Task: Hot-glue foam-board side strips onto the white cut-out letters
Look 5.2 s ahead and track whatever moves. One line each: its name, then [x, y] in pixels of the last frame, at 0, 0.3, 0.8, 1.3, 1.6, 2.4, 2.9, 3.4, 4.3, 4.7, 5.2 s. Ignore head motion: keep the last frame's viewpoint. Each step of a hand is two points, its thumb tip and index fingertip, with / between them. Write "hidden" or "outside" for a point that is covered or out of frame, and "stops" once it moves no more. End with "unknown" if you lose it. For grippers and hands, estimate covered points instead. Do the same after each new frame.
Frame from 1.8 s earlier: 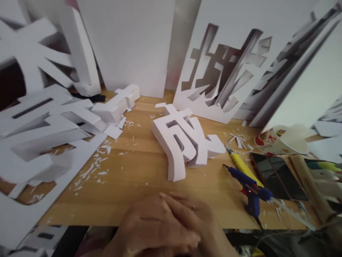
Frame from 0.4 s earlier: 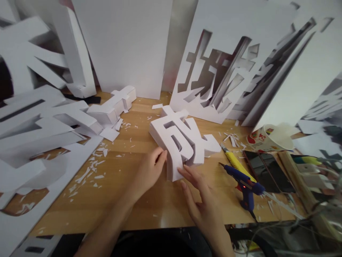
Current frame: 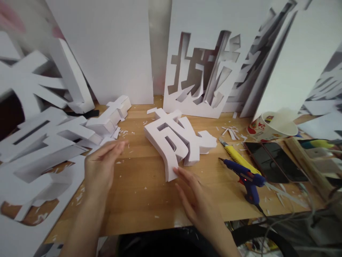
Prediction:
left hand: [126, 143]/[125, 144] [160, 187]/[150, 201] [170, 161]/[166, 174] [210, 194]/[203, 199] [201, 197]/[199, 211] [185, 207]/[192, 219] [196, 204]/[207, 206] [192, 196]/[202, 200] [172, 187]/[177, 186] [195, 198]/[203, 202] [173, 184]/[180, 186]
right hand: [180, 187]/[176, 169] [181, 190]/[177, 170] [195, 181]/[192, 170] [250, 184]/[221, 165] [249, 181]/[211, 164] [245, 218]/[246, 202] [286, 214]/[232, 176] [300, 229]/[239, 179] [321, 244]/[248, 188] [324, 246]/[248, 189] outside/[265, 201]

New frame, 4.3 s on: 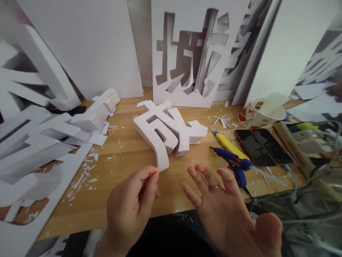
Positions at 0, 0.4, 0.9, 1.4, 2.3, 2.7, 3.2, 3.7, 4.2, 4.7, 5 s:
white 3D foam character 成: [164, 129] [164, 129] [164, 129] [164, 129] [164, 129] [166, 129] [149, 139] [149, 138] [153, 130] [158, 142] [159, 147]
left hand: [156, 176]/[161, 175] [177, 184]/[185, 188] [157, 173]/[164, 174] [180, 187]/[190, 190] unknown
right hand: [288, 216]/[225, 170] [291, 217]/[226, 171] [299, 244]/[240, 181] [315, 233]/[240, 178] [219, 216]/[233, 189] [237, 217]/[248, 199] [220, 212]/[233, 194] [218, 204]/[226, 192] [222, 195]/[227, 183] [220, 193]/[226, 181] [220, 191]/[228, 180]

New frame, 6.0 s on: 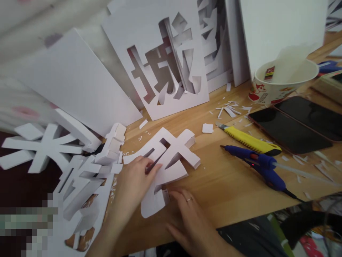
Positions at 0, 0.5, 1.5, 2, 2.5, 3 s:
white 3D foam character 成: [162, 163] [164, 158] [143, 167] [135, 166] [140, 163] [152, 177]
left hand: [158, 163]/[153, 165] [167, 161]/[163, 157] [150, 152]/[144, 159] [133, 166]/[128, 163] [147, 170]/[139, 166] [140, 168]/[139, 163]
right hand: [170, 224]/[167, 196] [171, 230]/[157, 196] [177, 214]/[174, 203] [164, 197]/[168, 170] [170, 193]/[177, 165] [196, 207]/[189, 181]

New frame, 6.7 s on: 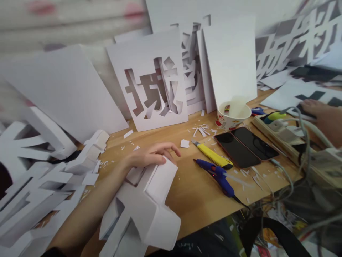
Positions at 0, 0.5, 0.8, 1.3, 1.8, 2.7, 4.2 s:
white 3D foam character 成: [142, 200] [136, 195] [138, 188] [144, 185] [153, 185] [152, 185] [149, 186]
blue hot glue gun: [215, 172] [215, 172] [215, 172] [213, 173] [189, 165] [186, 164] [186, 167]
left hand: [168, 163]/[183, 158] [155, 157]/[154, 158] [163, 158]/[162, 162] [157, 154]/[160, 162] [158, 159]/[160, 158] [151, 153]/[154, 160] [147, 150]/[150, 161]

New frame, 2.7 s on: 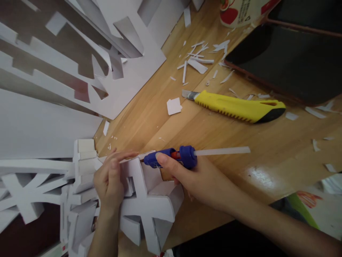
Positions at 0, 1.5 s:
left hand: [117, 158]/[135, 157] [116, 152]/[129, 163]
right hand: [156, 154]/[154, 167] [161, 159]/[164, 180]

